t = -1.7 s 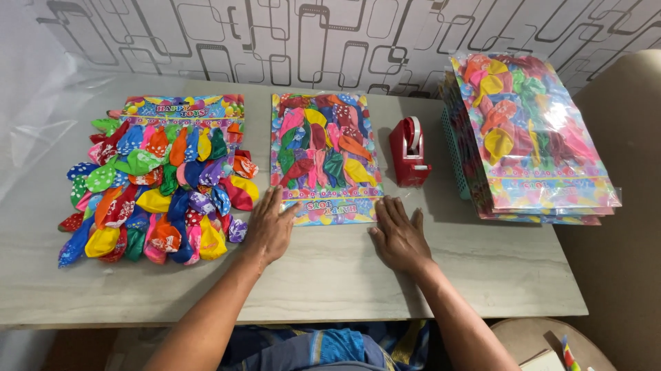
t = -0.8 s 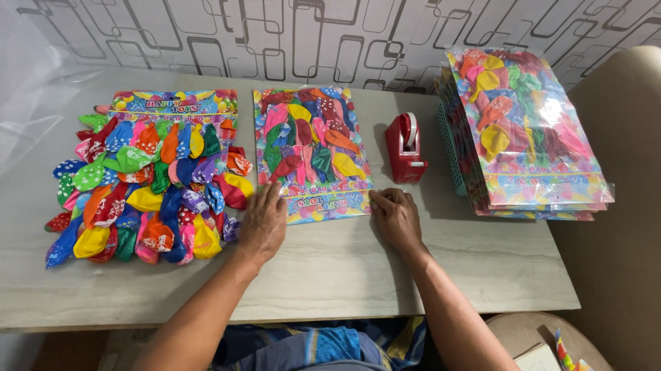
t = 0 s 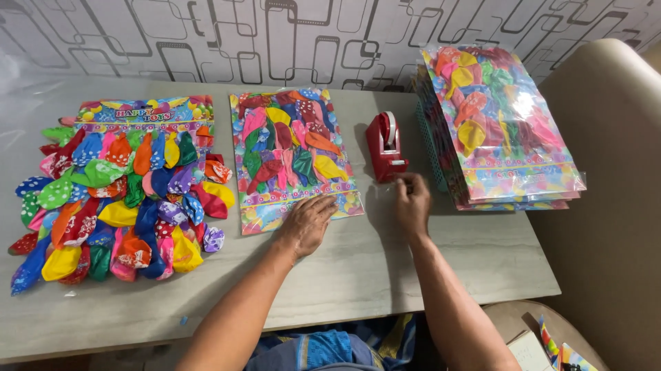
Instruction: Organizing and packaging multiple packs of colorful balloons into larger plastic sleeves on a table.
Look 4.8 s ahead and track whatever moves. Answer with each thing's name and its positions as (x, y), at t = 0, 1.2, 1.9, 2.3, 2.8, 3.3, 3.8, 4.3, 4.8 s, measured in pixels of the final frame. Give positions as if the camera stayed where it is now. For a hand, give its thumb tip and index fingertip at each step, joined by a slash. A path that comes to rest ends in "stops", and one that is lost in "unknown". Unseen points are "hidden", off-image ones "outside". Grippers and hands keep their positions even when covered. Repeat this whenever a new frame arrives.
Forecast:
left hand: (328, 219)/(337, 210) (324, 214)/(337, 211) (324, 215)/(337, 212) (324, 218)/(341, 210) (327, 217)/(345, 209) (328, 218)/(346, 209) (329, 218)/(345, 210) (336, 214)/(354, 206) (340, 213)/(355, 208)
right hand: (401, 181)/(399, 176) (402, 153)/(402, 159) (399, 168)/(400, 172) (399, 171)/(399, 173) (403, 177)/(402, 182) (386, 193)/(376, 188) (368, 201)/(356, 196) (363, 199)/(352, 194) (377, 201)/(361, 190)

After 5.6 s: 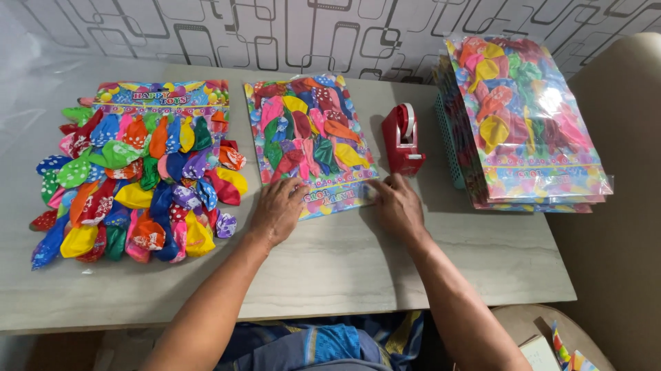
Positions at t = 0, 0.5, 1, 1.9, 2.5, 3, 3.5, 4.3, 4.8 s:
left hand: (301, 205)/(309, 190) (297, 207)/(301, 192) (285, 204)/(284, 202) (285, 204)/(284, 202) (285, 205)/(284, 203) (285, 205)/(283, 203) (285, 203)/(283, 202) (289, 206)/(280, 202) (289, 205)/(282, 186)
right hand: (381, 200)/(369, 183) (343, 209)/(336, 197) (427, 154)/(429, 152) (418, 157)/(418, 161) (415, 163)/(417, 167) (416, 173)/(418, 175) (324, 196)/(315, 200) (301, 197)/(290, 197) (341, 185)/(334, 174)

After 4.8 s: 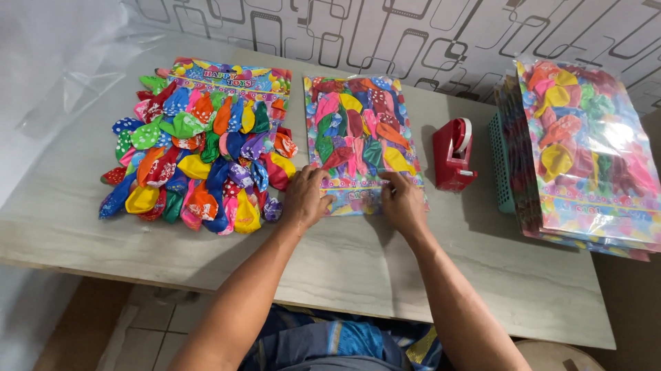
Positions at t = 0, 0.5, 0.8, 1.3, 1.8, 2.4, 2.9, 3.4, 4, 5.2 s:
balloon pack in clear plastic sleeve: (360, 143) (365, 144) (367, 146) (366, 146) (361, 181) (364, 218) (360, 215) (361, 215) (363, 200) (370, 204)
left hand: (331, 199)/(328, 179) (331, 190)/(327, 175) (332, 182)/(324, 174) (335, 186)/(327, 167) (348, 197)/(335, 176) (359, 190)/(350, 169) (352, 180)/(352, 157) (352, 181)/(352, 158) (354, 192)/(355, 170) (328, 172)/(317, 165)
right hand: (386, 188)/(380, 176) (409, 200)/(407, 192) (409, 202)/(407, 192) (406, 199)/(409, 184) (403, 201)/(414, 210) (382, 193)/(389, 190) (362, 176)/(374, 153) (360, 181)/(372, 157) (359, 191)/(370, 165) (426, 196)/(428, 188)

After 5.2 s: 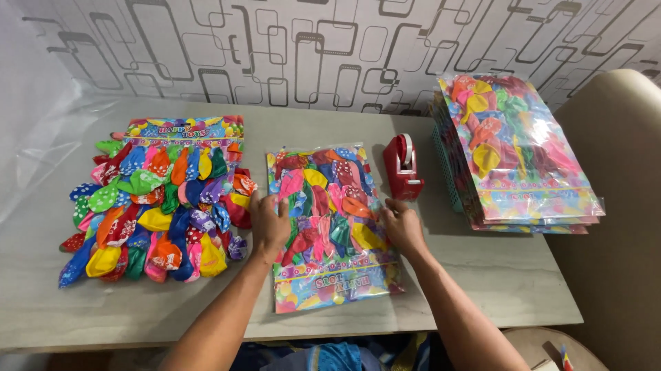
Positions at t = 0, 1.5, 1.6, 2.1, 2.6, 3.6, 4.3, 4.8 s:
balloon pack in clear plastic sleeve: (329, 225) (442, 152) (472, 148) (517, 140) (533, 141) (506, 140) stops
Happy Toys card of balloons: (168, 197) (168, 197) (168, 197) (168, 197) (168, 197) (168, 197) (217, 186) (198, 190)
left hand: (288, 201)/(278, 197) (382, 145)/(384, 125) (411, 139)/(415, 116) (458, 183)/(456, 150) (475, 180)/(486, 156) (420, 179)/(421, 165) (150, 181)/(151, 188) (116, 195)/(121, 199)
right hand: (384, 209)/(386, 201) (494, 187)/(495, 161) (521, 185)/(523, 162) (579, 182)/(591, 166) (596, 206)/(614, 194) (516, 177)/(510, 165) (260, 206)/(261, 199) (241, 197)/(249, 189)

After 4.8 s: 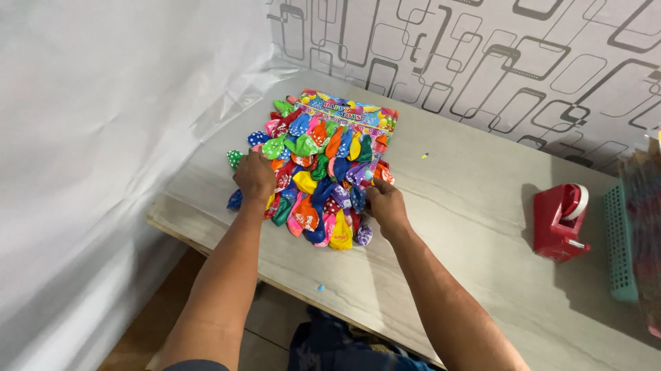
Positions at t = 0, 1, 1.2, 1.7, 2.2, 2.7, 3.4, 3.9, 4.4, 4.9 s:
Happy Toys card of balloons: (323, 170) (327, 156) (354, 134) (422, 123) (475, 110) (475, 133) (491, 118) (490, 156) (448, 223) (446, 225)
left hand: (261, 156)/(260, 160) (283, 160)/(284, 141) (299, 153)/(307, 127) (363, 138)/(361, 134) (391, 136)/(396, 125) (396, 146)/(394, 145) (416, 121)/(414, 130) (463, 110)/(468, 107) (469, 187)/(474, 186) (384, 224)/(381, 236)
right hand: (367, 188)/(372, 182) (359, 180)/(355, 169) (397, 168)/(393, 153) (455, 165)/(458, 154) (511, 150)/(502, 156) (514, 169)/(508, 172) (538, 160)/(558, 124) (468, 206)/(463, 195) (405, 255)/(394, 255) (467, 231)/(452, 233)

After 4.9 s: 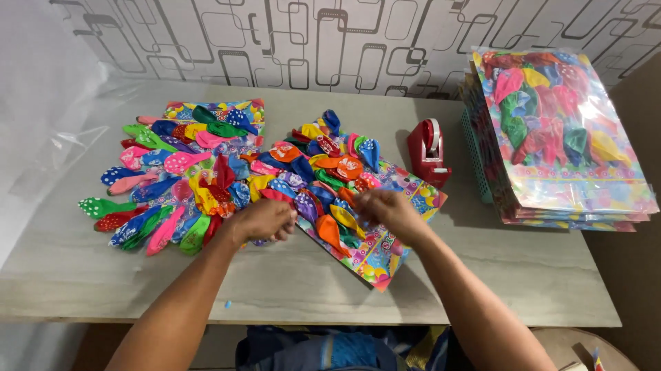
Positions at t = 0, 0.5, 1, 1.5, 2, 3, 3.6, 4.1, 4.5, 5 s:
Happy Toys card of balloons: (346, 198) (337, 198) (345, 185) (338, 187) stops
light green balloon: hidden hidden hidden hidden (274, 194) (276, 189) (340, 183) (401, 178) (409, 179) (387, 195)
left hand: (291, 213)/(292, 226) (295, 204)/(296, 202) (299, 172)/(301, 167) (279, 180)/(285, 173) (278, 240)/(280, 212) (275, 204)/(271, 202) (335, 182)/(336, 178) (355, 221)/(358, 201) (363, 187)/(373, 187) (371, 203)/(372, 207)
right hand: (365, 198)/(354, 204) (391, 178)/(394, 163) (397, 179)/(395, 171) (394, 190)/(394, 180) (393, 191)/(395, 181) (389, 193)/(390, 185) (377, 187)/(368, 182) (406, 177)/(407, 170) (414, 187)/(418, 174) (393, 207)/(387, 195)

